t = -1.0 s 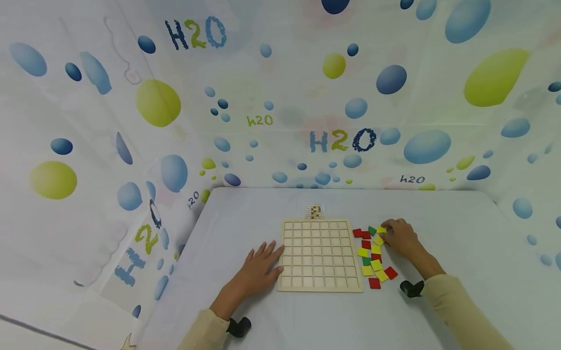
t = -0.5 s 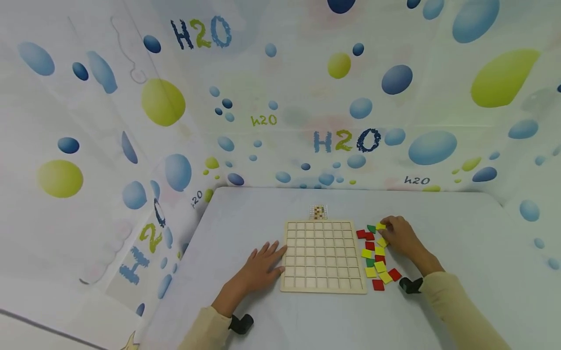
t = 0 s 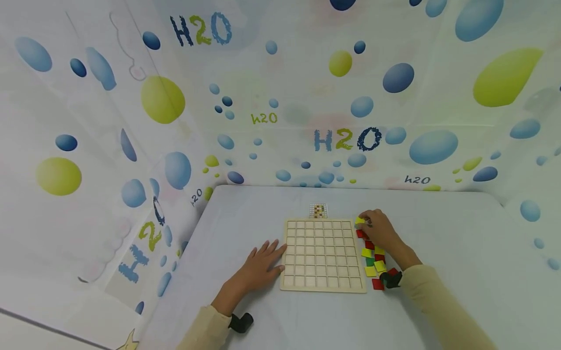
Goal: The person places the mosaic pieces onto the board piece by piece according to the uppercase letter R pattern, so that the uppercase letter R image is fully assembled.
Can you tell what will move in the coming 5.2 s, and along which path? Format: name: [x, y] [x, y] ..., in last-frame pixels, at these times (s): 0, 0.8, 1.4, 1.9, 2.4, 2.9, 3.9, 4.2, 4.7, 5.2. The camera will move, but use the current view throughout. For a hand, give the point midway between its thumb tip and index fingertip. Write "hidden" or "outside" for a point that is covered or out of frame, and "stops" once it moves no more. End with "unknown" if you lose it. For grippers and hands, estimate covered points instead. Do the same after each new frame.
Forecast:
yellow square tile: [360, 221] [314, 228] stops
red square tile: [360, 233] [360, 233] [360, 233] [360, 233] [362, 232] [364, 231] [366, 231] [358, 223] [330, 223] [321, 225]
right hand: [351, 221] [305, 229] [303, 234] [310, 229] [351, 226] [351, 233] [355, 233] [348, 223] [321, 225] [314, 227]

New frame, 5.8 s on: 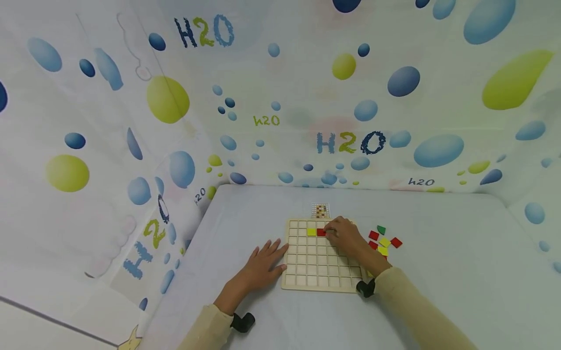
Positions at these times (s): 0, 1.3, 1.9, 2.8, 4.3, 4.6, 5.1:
yellow square tile: [385, 242] [381, 236] [376, 226] [332, 232] stops
right hand: [318, 233] [372, 238] [366, 227] [323, 234] [371, 223] stops

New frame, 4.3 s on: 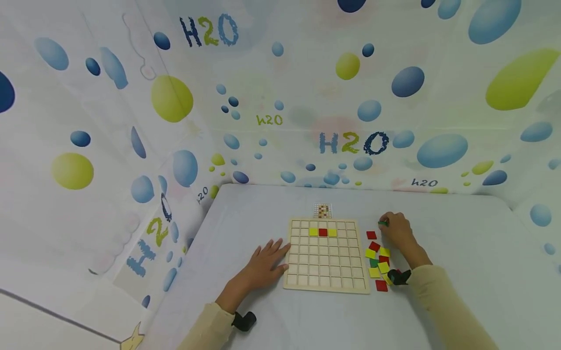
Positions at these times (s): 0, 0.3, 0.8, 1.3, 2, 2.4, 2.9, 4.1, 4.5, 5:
green quarter-circle tile: [383, 223] [385, 221] [386, 221] [369, 222] [343, 231] stops
red square tile: [371, 235] [371, 235] [371, 235] [371, 235] [371, 235] [371, 235] hidden [364, 231] [342, 229] [314, 241]
right hand: [374, 224] [379, 221] [377, 222] [360, 223] [333, 235] [333, 236] [347, 232] [354, 231] [332, 230] [306, 245]

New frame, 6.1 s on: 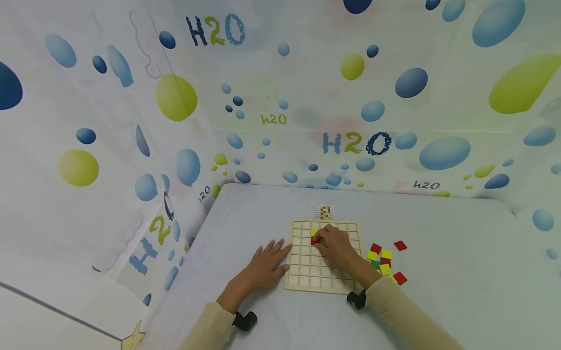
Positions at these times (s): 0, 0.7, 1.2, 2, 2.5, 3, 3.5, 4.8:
red square tile: [400, 245] [400, 245] [403, 242] [385, 235] [350, 241] [346, 242] stops
right hand: [308, 244] [352, 234] [398, 245] [374, 237] [341, 242] [336, 246] [335, 245] [381, 252]

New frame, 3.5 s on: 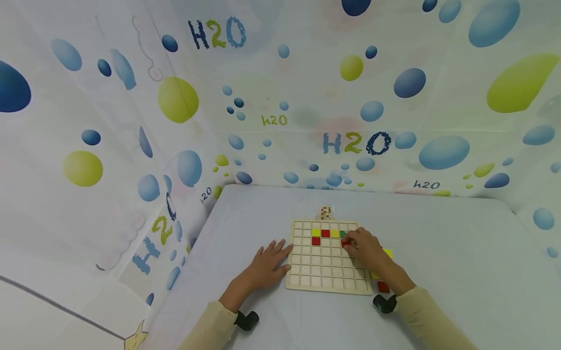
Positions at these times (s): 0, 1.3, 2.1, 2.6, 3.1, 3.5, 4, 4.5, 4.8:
yellow square tile: [388, 253] [388, 249] [384, 238] [355, 234] [319, 247] [316, 251] stops
right hand: [336, 245] [382, 252] [375, 241] [346, 235] [311, 249] [308, 254] [308, 254] [352, 240] [371, 245]

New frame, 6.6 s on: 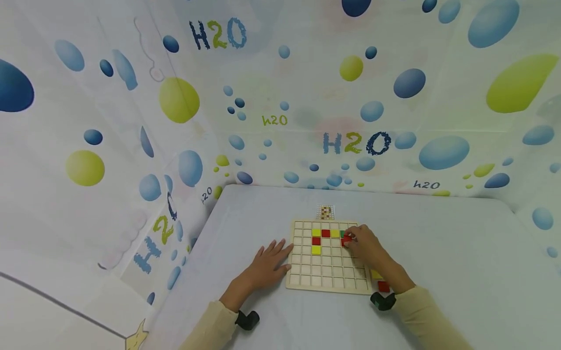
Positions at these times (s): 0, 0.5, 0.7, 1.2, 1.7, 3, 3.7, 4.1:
red square tile: [347, 238] [324, 254] [323, 254] [323, 253] [327, 249] stops
yellow square tile: [372, 257] [372, 257] [372, 257] [372, 257] hidden [359, 236] [338, 250] [336, 252]
right hand: [337, 240] [315, 257] [314, 259] [316, 258] [358, 248] [350, 239] [329, 253] [329, 256]

